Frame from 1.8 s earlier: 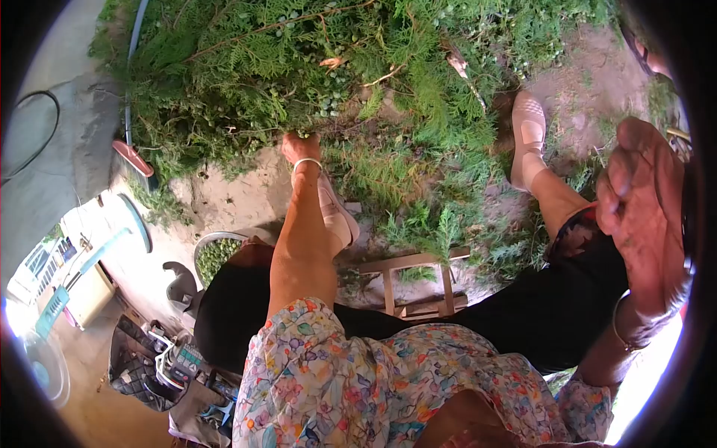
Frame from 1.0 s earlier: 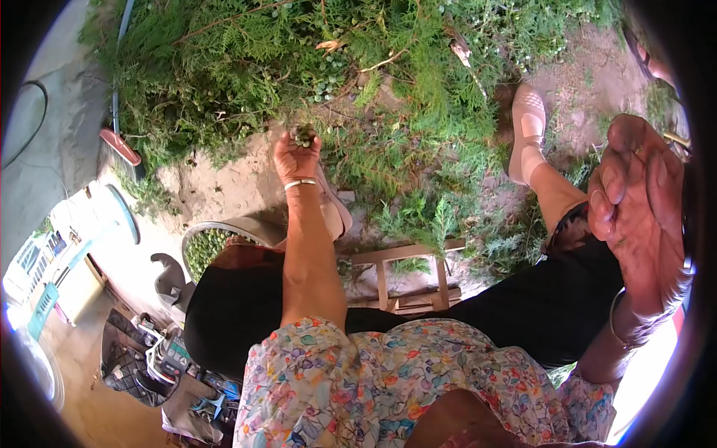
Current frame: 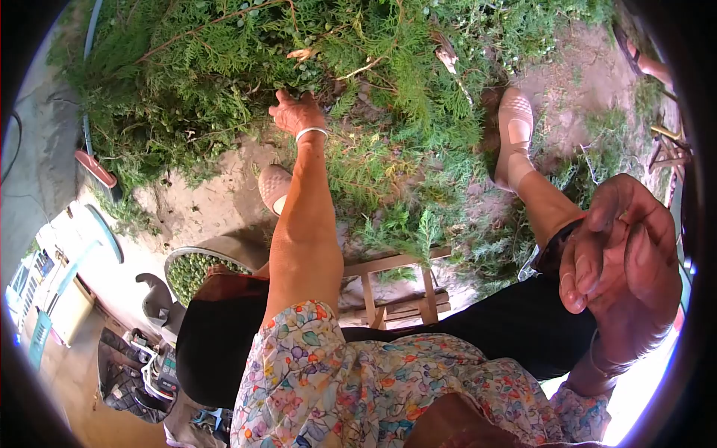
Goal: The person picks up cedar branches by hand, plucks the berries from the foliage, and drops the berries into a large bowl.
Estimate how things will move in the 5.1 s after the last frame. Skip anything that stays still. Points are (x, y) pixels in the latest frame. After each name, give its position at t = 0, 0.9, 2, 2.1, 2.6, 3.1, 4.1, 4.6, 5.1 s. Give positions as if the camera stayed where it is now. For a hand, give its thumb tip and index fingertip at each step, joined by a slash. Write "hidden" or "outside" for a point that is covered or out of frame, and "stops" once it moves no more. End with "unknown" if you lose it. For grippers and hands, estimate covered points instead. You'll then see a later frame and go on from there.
handful of green cedar berries: hidden (363, 144) (450, 397) outside hidden hidden hidden hidden hidden
leafy cedar branch: hidden hidden hidden hidden hidden hidden outside hidden (629, 389)
left hand: (310, 93)/(285, 97) (330, 123)/(363, 114) (443, 412)/(482, 384) outside (211, 350)/(205, 339) (123, 304)/(120, 283) (315, 13)/outside unknown
right hand: (638, 211)/(596, 208) (671, 251)/(644, 237) unknown

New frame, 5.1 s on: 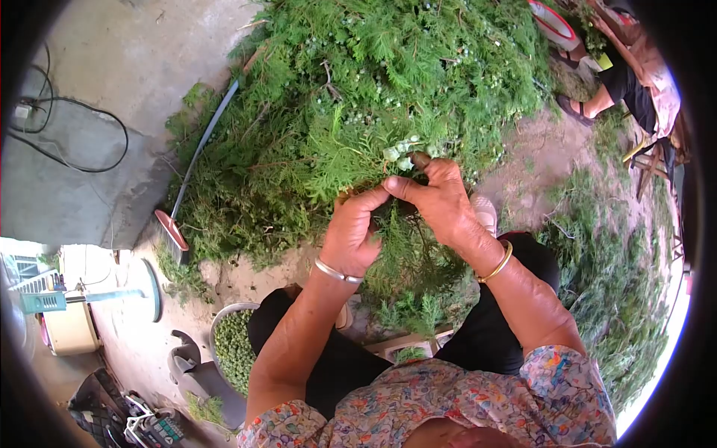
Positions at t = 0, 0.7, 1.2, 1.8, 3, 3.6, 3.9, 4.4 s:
leafy cedar branch: (379, 174) (391, 183) (375, 203) (367, 201) (393, 193) (372, 205) (366, 205) (364, 193)
handful of green cedar berries: hidden hidden (337, 182) (294, 185) (317, 194) hidden hidden hidden
left hand: (391, 186)/(405, 179) (390, 186)/(358, 149) (354, 189)/(351, 185) (281, 161)/(302, 167) (305, 174)/(316, 167) (352, 202)/(355, 188) (348, 205)/(355, 195) (341, 221)/(332, 192)
right hand: (390, 178)/(398, 177) (397, 190)/(393, 184) (382, 199)/(386, 193) (389, 199)/(401, 195) (399, 158)/(430, 179) (382, 191)/(418, 201) (382, 192)/(418, 197) (372, 210)/(399, 208)

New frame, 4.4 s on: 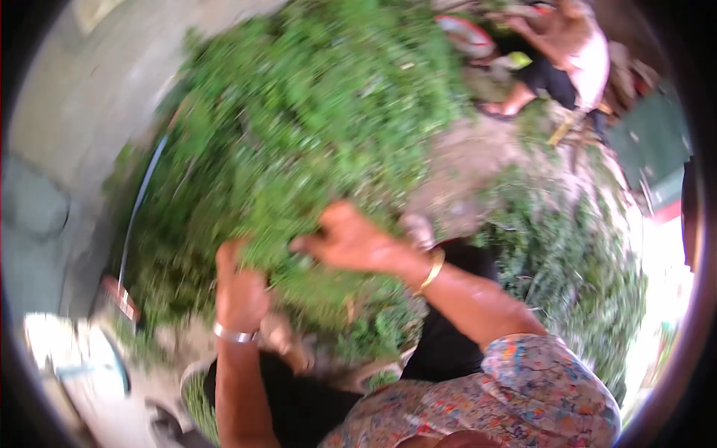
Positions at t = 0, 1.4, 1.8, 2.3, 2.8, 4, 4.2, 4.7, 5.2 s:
leafy cedar branch: (286, 233) (312, 218) (301, 224) (306, 233) (312, 219) (307, 227) (302, 229) (316, 214) (309, 208)
handful of green cedar berries: hidden (266, 261) (242, 237) hidden hidden hidden (267, 230) (204, 234) (209, 232)
left hand: (270, 263)/(257, 236) (260, 225)/(260, 231) (228, 197)/(235, 204) (296, 224)/(293, 220) (305, 221)/(302, 219) (267, 221)/(264, 214) (282, 228)/(276, 220) (180, 209)/(205, 210) (308, 234)/(306, 229)
right hand: (294, 247)/(321, 241) (313, 218)/(328, 217) (313, 238)/(320, 234) (318, 245)/(321, 237) (314, 212)/(323, 222) (322, 233)/(319, 225) (317, 233)/(315, 224) (322, 192)/(332, 200) (306, 191)/(331, 208)

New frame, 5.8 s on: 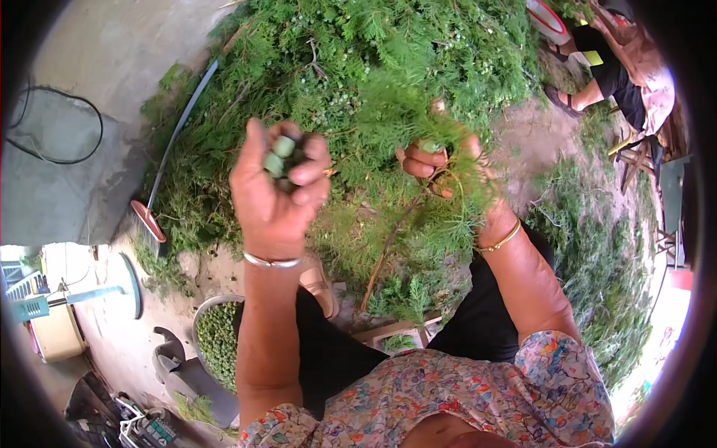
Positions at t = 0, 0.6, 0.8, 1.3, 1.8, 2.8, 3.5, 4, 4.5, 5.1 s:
leafy cedar branch: (431, 174) (403, 173) (383, 158) (393, 155) (402, 140) (472, 133) (285, 62) (358, 101) (389, 120) (395, 122)
handful of green cedar berries: (281, 158) hidden hidden hidden hidden (371, 178) hidden hidden hidden (307, 204)
left hand: (257, 124)/(288, 133) (402, 176)/(386, 191) (377, 161)/(374, 169) (380, 163)/(384, 159) (368, 161)/(368, 154) (394, 190)/(387, 184) (315, 142)/(318, 138) (365, 174)/(364, 171) (389, 193)/(385, 187) (318, 165)/(320, 155)
right hand: (445, 101)/(441, 140) (404, 138)/(412, 145) (381, 168)/(380, 155) (388, 177)/(386, 170) (394, 160)/(402, 167) (487, 81)/(481, 97) (399, 164)/(399, 187) (389, 146)/(390, 132) (400, 163)/(395, 139) (461, 132)/(431, 127)

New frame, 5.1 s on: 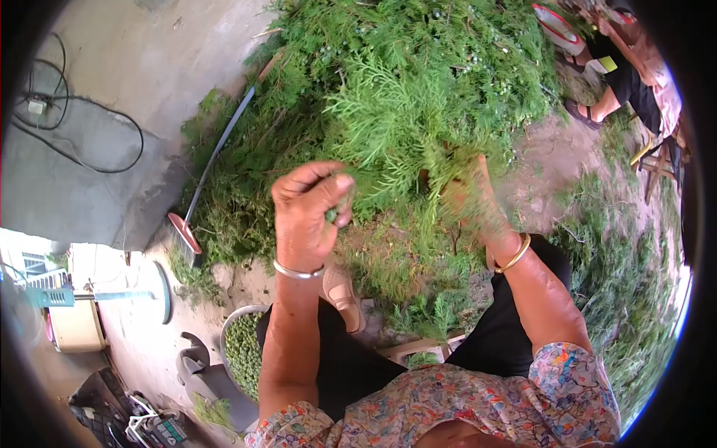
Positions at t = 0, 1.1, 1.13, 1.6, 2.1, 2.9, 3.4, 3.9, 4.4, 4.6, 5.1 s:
leafy cedar branch: (412, 146) (386, 177) (385, 177) (396, 190) (416, 177) (444, 147) (405, 182) (415, 175) (419, 184) (414, 182) (414, 166)
handful of green cedar berries: (333, 213) (326, 213) (325, 214) (315, 202) (305, 190) (344, 197) hidden hidden hidden hidden hidden
left hand: (342, 181)/(344, 173) (330, 176)/(321, 166) (332, 176)/(322, 169) (372, 198)/(352, 187) (297, 157)/(305, 162) (339, 171)/(346, 165) (382, 211)/(375, 194) (378, 203)/(378, 196) (399, 194)/(397, 183) (398, 189)/(384, 172) (383, 171)/(389, 160)
right hand: (470, 151)/(444, 149) (430, 204)/(415, 167) (430, 205)/(415, 167) (420, 212)/(414, 177) (429, 189)/(421, 165) (455, 160)/(435, 158) (401, 200)/(421, 208) (426, 195)/(445, 202) (431, 205)/(444, 208) (423, 206)/(435, 215) (424, 187)/(443, 193)

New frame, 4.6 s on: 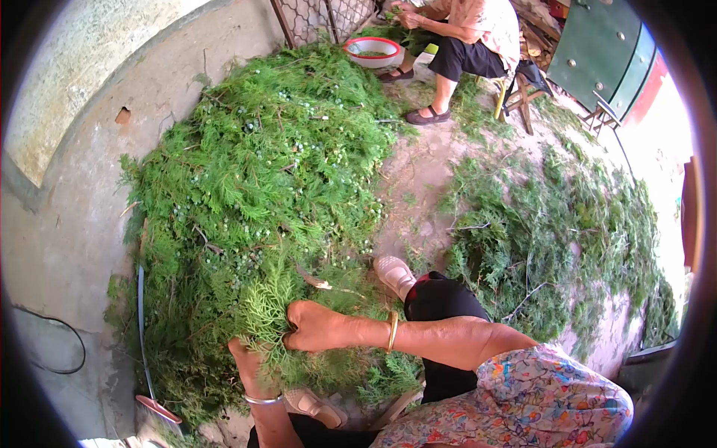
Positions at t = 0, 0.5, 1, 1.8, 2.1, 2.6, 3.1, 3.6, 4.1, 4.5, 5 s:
leafy cedar branch: (276, 321) (267, 311) (309, 250) hidden hidden hidden hidden hidden hidden hidden hidden
handful of green cedar berries: hidden hidden (251, 338) (244, 360) (258, 358) (272, 359) (261, 357) (257, 380) outside hidden hidden
left hand: (269, 332)/(253, 323) (249, 326)/(250, 314) (234, 319)/(245, 319) (203, 341)/(240, 338) (224, 333)/(245, 338) (234, 331)/(252, 336) (232, 334)/(255, 331) (256, 358)/(259, 356) (168, 436)/(173, 434) outside outside
right hand: (289, 339)/(305, 337) (281, 326)/(299, 320) (365, 247)/(371, 243) (356, 323)/(344, 293) (262, 365)/(243, 358) (267, 355)/(250, 349) (251, 323)/(250, 322) (260, 308)/(256, 311) (280, 344)/(284, 335) (292, 339)/(299, 338) (294, 326)/(302, 328)

